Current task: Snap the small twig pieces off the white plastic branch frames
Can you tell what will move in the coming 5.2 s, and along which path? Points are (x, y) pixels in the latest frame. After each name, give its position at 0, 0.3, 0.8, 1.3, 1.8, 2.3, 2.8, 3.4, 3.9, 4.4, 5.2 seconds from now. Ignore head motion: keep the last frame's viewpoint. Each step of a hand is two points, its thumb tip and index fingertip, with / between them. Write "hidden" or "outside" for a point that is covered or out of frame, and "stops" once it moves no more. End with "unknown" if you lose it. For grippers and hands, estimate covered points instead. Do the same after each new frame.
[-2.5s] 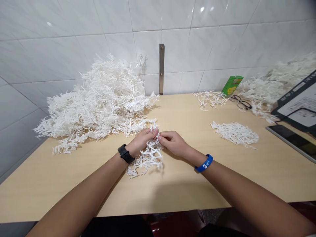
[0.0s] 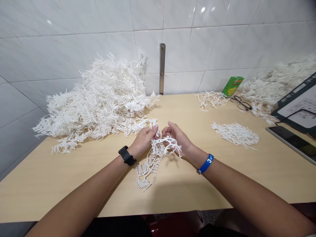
white plastic branch frame: (155, 155) (155, 155) (157, 157) (156, 157) (155, 155) (156, 157) (155, 154) (156, 157) (152, 160) stops
left hand: (160, 125)/(155, 139) (162, 128)/(159, 141) (164, 132)/(158, 139) (162, 128)/(156, 141) (161, 127)/(155, 138) (164, 127)/(157, 142) (159, 125)/(155, 138) (164, 135)/(158, 144) (164, 132)/(156, 144) stops
right hand: (167, 124)/(165, 135) (157, 136)/(163, 142) (158, 138)/(168, 143) (158, 134)/(158, 142) (163, 132)/(170, 141) (162, 126)/(163, 139) (167, 128)/(171, 137) (165, 124)/(165, 138) (159, 136)/(162, 145) (160, 138)/(170, 147) (162, 130)/(162, 141)

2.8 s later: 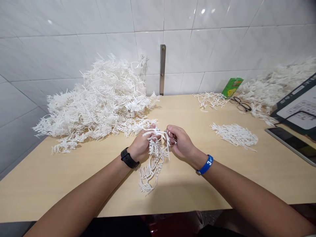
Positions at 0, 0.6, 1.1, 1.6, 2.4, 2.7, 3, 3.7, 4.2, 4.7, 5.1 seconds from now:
white plastic branch frame: (155, 154) (156, 158) (152, 160) (152, 162) (151, 160) (148, 163) (146, 162) (147, 157) (148, 153) (148, 151) (150, 154)
handful of small white twigs: hidden hidden hidden hidden hidden (166, 140) (168, 142) (164, 139) (180, 129) (225, 120) hidden
left hand: (159, 126)/(155, 139) (164, 135)/(158, 144) (164, 132)/(156, 144) (165, 134)/(157, 145) (166, 132)/(157, 144) (165, 134)/(155, 146) (161, 132)/(150, 144) (164, 133)/(154, 143) (156, 125)/(148, 135) (154, 125)/(148, 131) (153, 122)/(154, 134)
right hand: (167, 128)/(171, 137) (165, 125)/(165, 139) (160, 137)/(162, 146) (160, 138)/(170, 147) (162, 131)/(162, 141) (162, 137)/(165, 146) (164, 139)/(173, 147) (162, 134)/(167, 142) (177, 126)/(180, 131) (217, 110)/(224, 117) (184, 118)/(181, 125)

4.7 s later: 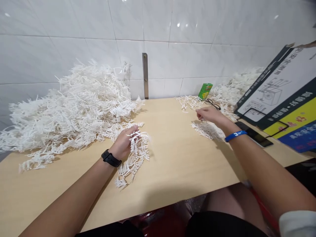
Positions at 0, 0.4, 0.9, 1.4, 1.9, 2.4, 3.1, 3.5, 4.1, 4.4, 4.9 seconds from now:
white plastic branch frame: (136, 153) (138, 156) (136, 162) (147, 150) (146, 144) (141, 138) (143, 147) (144, 147) (144, 148) (142, 150) (141, 150)
left hand: (140, 127)/(135, 134) (139, 125)/(140, 136) (139, 126)/(147, 131) (146, 129)/(149, 130) (151, 134)/(147, 134) (144, 129)/(139, 133) (150, 133)/(147, 131) (146, 131)/(144, 134) (147, 132)/(144, 137) (150, 133)/(147, 136) (150, 136)/(147, 136)
right hand: (194, 111)/(199, 117) (167, 119)/(165, 125) (142, 150)/(142, 147) (149, 136)/(153, 140) (153, 129)/(155, 135) (155, 128)/(155, 132) (149, 132)/(151, 134) (150, 132)/(151, 134) (148, 135)/(155, 143) (149, 137)/(154, 144) (151, 139)/(156, 145)

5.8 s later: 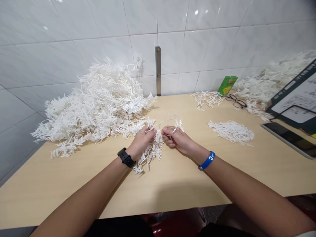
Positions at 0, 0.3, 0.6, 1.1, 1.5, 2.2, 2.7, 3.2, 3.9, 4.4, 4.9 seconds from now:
white plastic branch frame: (153, 146) (152, 146) (154, 149) (153, 151) (148, 144) (152, 148) (153, 151) (153, 153) (147, 143) (151, 148) (152, 148)
left hand: (160, 131)/(154, 133) (158, 131)/(153, 133) (162, 135)/(159, 135) (162, 135)/(159, 136) (154, 127)/(149, 129) (162, 134)/(159, 134) (162, 137)/(161, 137) (161, 140)/(160, 140) (153, 126)/(150, 128) (157, 132)/(156, 132) (160, 133)/(155, 133)
right hand: (164, 131)/(165, 136) (164, 130)/(164, 134) (158, 135)/(162, 142) (163, 136)/(171, 142) (166, 134)/(173, 138) (160, 136)/(165, 143) (166, 136)/(169, 142) (167, 139)/(169, 143) (171, 136)/(164, 139) (157, 140)/(160, 142) (162, 135)/(160, 136)

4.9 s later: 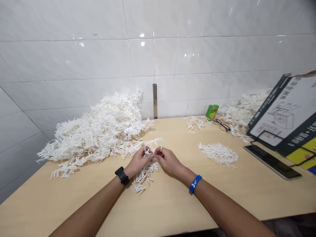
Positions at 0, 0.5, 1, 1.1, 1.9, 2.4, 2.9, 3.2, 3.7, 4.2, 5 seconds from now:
white plastic branch frame: (147, 168) (148, 167) (148, 168) (148, 169) (144, 163) (142, 162) (142, 163) (143, 165) (144, 172) (145, 172) (144, 167)
left hand: (154, 154)/(151, 154) (153, 155)/(151, 157) (157, 157)/(157, 146) (156, 156)/(159, 149) (145, 143)/(149, 148) (140, 142)/(142, 148) (143, 142)/(145, 150) (147, 145)/(147, 156) (155, 154)/(152, 163) (153, 153)/(154, 163) (149, 149)/(147, 159)
right hand: (157, 156)/(155, 157) (155, 156)/(157, 160) (156, 155)/(154, 159) (156, 155)/(155, 160) (165, 153)/(163, 156) (159, 158)/(157, 147) (159, 155)/(160, 148) (157, 154)/(155, 154) (153, 160)/(155, 162) (153, 159)/(157, 165) (161, 154)/(167, 158)

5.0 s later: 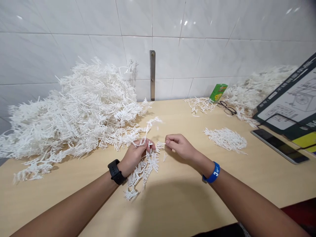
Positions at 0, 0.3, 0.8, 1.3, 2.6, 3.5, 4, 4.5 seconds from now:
white plastic branch frame: (146, 163) (143, 160) (146, 172) (147, 171) (140, 155) stops
left hand: (151, 139)/(148, 152) (143, 134)/(142, 146) (160, 150)/(155, 159) (159, 148)/(154, 158) (137, 132)/(138, 142) stops
right hand: (166, 144)/(173, 149) (169, 140)/(180, 144) (153, 156)/(156, 156) (156, 152)/(156, 159) (164, 141)/(158, 136) (187, 132)/(180, 124) (170, 130)/(166, 125) (188, 124)/(189, 120)

